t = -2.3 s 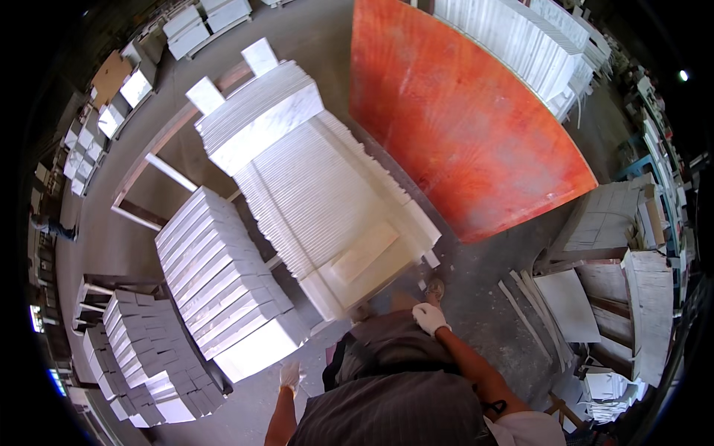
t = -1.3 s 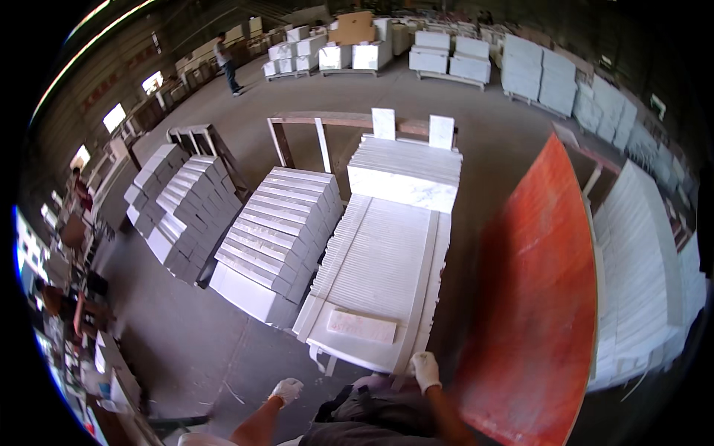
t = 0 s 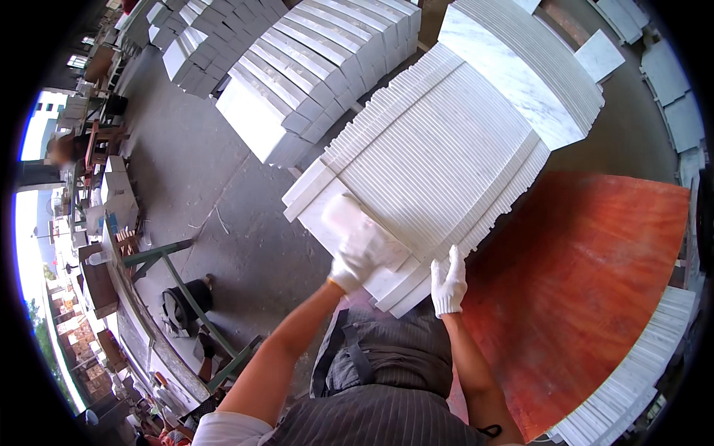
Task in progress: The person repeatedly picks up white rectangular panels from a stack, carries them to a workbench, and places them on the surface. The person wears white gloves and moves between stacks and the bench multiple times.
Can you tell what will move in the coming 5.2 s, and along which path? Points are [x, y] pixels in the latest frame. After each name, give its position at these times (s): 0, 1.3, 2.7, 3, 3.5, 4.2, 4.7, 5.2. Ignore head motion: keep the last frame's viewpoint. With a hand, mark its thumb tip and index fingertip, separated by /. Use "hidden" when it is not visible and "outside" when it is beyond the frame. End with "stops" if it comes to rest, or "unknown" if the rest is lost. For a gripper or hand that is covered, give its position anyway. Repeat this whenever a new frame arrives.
bundle of white marble panels: [514, 76] [514, 76] [516, 76] [516, 75] [513, 77] [489, 133] [462, 136] [456, 144]
small marble block with red writing: [364, 232] [442, 144] [459, 138] stops
left hand: [385, 262]/[379, 232] [363, 271]/[363, 254] [446, 4]/[442, 4] [443, 4]/[440, 4] [434, 2]/[443, 13] [395, 39]/[398, 51] [380, 45]/[387, 60] [377, 51]/[384, 63]
right hand: [434, 263]/[455, 247] [445, 178]/[461, 149] [584, 130]/[581, 137] [581, 134]/[582, 138] [580, 142]/[573, 136] [573, 211]/[557, 202] [544, 216]/[527, 211] [535, 219]/[528, 211]

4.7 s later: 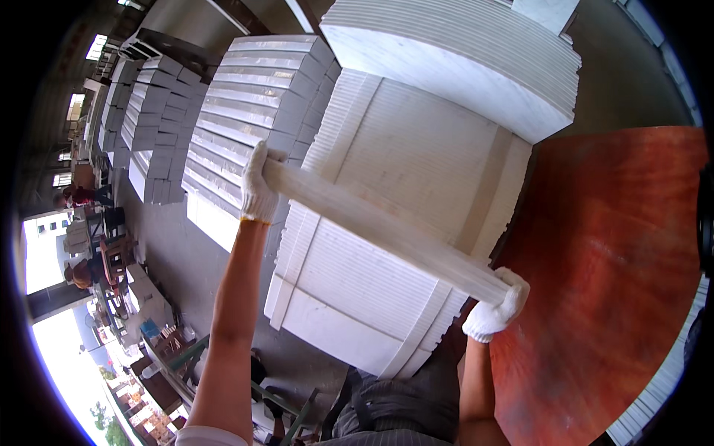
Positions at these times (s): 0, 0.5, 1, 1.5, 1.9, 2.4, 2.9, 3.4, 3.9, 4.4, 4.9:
left hand: [260, 145]/[277, 157] [261, 153]/[278, 158] [261, 153]/[278, 157] [234, 155]/[273, 141] [244, 164]/[285, 151] [242, 164]/[279, 149] [250, 164]/[283, 152] unknown
right hand: [521, 289]/[503, 279] [509, 298]/[504, 277] [482, 306]/[513, 271] [521, 279]/[506, 251] [523, 278]/[507, 249] [519, 262]/[498, 238] [519, 266]/[506, 245] [523, 263]/[507, 243] [519, 285]/[522, 262] [472, 271]/[481, 270] [473, 283]/[480, 274]

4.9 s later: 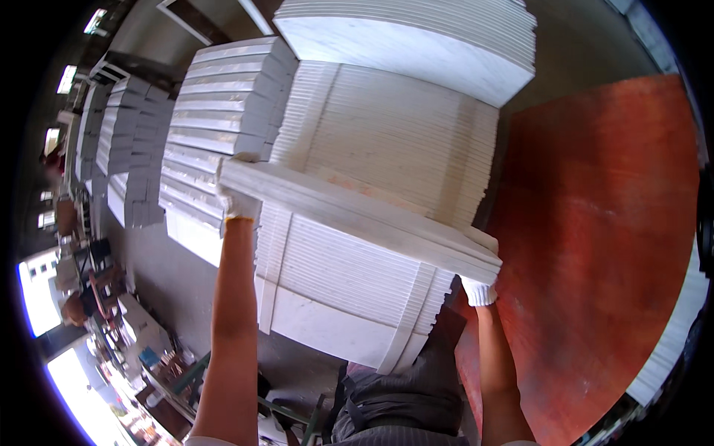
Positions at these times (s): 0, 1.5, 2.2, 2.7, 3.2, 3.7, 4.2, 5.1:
bundle of white marble panels: [363, 216] [386, 277] [323, 408] outside outside outside [248, 444] [201, 434]
left hand: [219, 164]/[249, 156] [248, 236]/[259, 232] [263, 404]/[285, 393] outside outside outside outside outside
right hand: [459, 257]/[465, 247] [441, 265]/[451, 253] [409, 403]/[416, 390] [347, 424]/[349, 407] [314, 435]/[308, 419] outside/[255, 433] [209, 425]/[208, 411] [161, 403]/[167, 405]

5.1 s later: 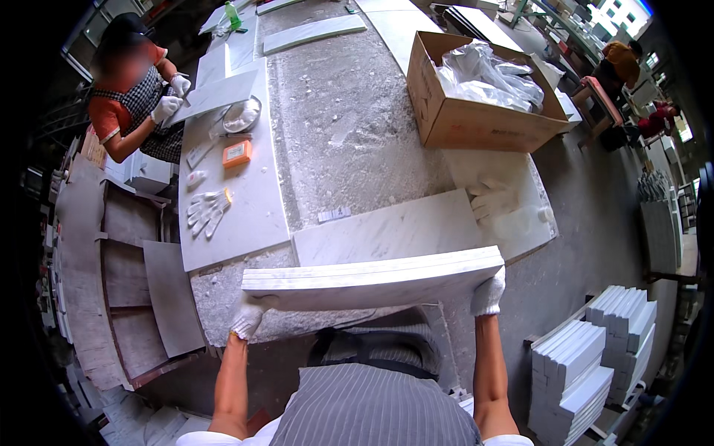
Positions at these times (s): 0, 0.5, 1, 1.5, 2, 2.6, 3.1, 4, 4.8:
bundle of white marble panels: [374, 280] [388, 241] [390, 240] [382, 241] [381, 236] [393, 236] [391, 240] [377, 241] [377, 238]
left hand: [278, 300]/[271, 284] [293, 273]/[274, 249] [295, 272]/[277, 246] [292, 272]/[279, 240] [251, 250]/[263, 232] [257, 244]/[273, 241] [249, 249]/[271, 250] [251, 253]/[275, 240] [252, 257]/[273, 244]
right hand: [502, 261]/[487, 254] [478, 205]/[473, 209] [490, 199]/[469, 201] [499, 197]/[477, 199] [501, 196]/[479, 198] [495, 201]/[472, 204] [495, 201]/[477, 210] [510, 194]/[483, 197] [509, 191]/[483, 195]

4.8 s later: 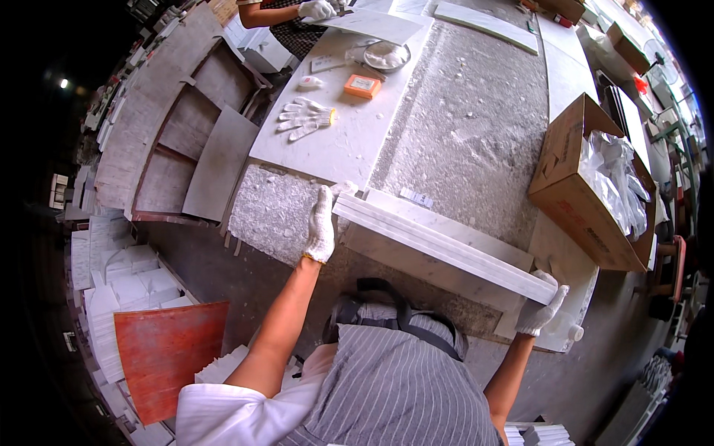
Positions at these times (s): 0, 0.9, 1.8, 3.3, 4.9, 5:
bundle of white marble panels: [442, 249] [444, 250] [438, 255] [450, 263] [438, 259] [439, 260]
left hand: [322, 189]/[348, 189] [353, 188]/[350, 175] [353, 192]/[343, 171] [332, 180]/[341, 191] [316, 189]/[344, 212] [317, 189]/[343, 213]
right hand: [567, 289]/[546, 276] [549, 277]/[542, 278] [549, 276]/[542, 281] [529, 303]/[526, 297] [537, 301]/[530, 290] [537, 302]/[530, 291]

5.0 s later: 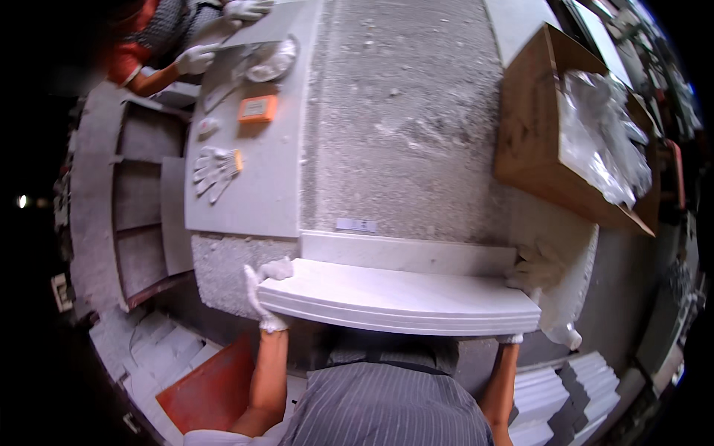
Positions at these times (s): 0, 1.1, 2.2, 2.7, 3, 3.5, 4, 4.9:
left hand: [244, 269]/[277, 285] [233, 261]/[260, 283] [224, 263]/[251, 283] [235, 261]/[265, 278] [242, 263]/[271, 279] [276, 242]/[296, 238] [290, 250]/[305, 241] [237, 266]/[267, 271]
right hand: [529, 295]/[519, 281] [527, 286]/[499, 285] [534, 294]/[502, 292] [550, 295]/[516, 292] [545, 296]/[513, 295] [545, 296]/[518, 300] [552, 300]/[525, 302] [552, 291]/[522, 289]

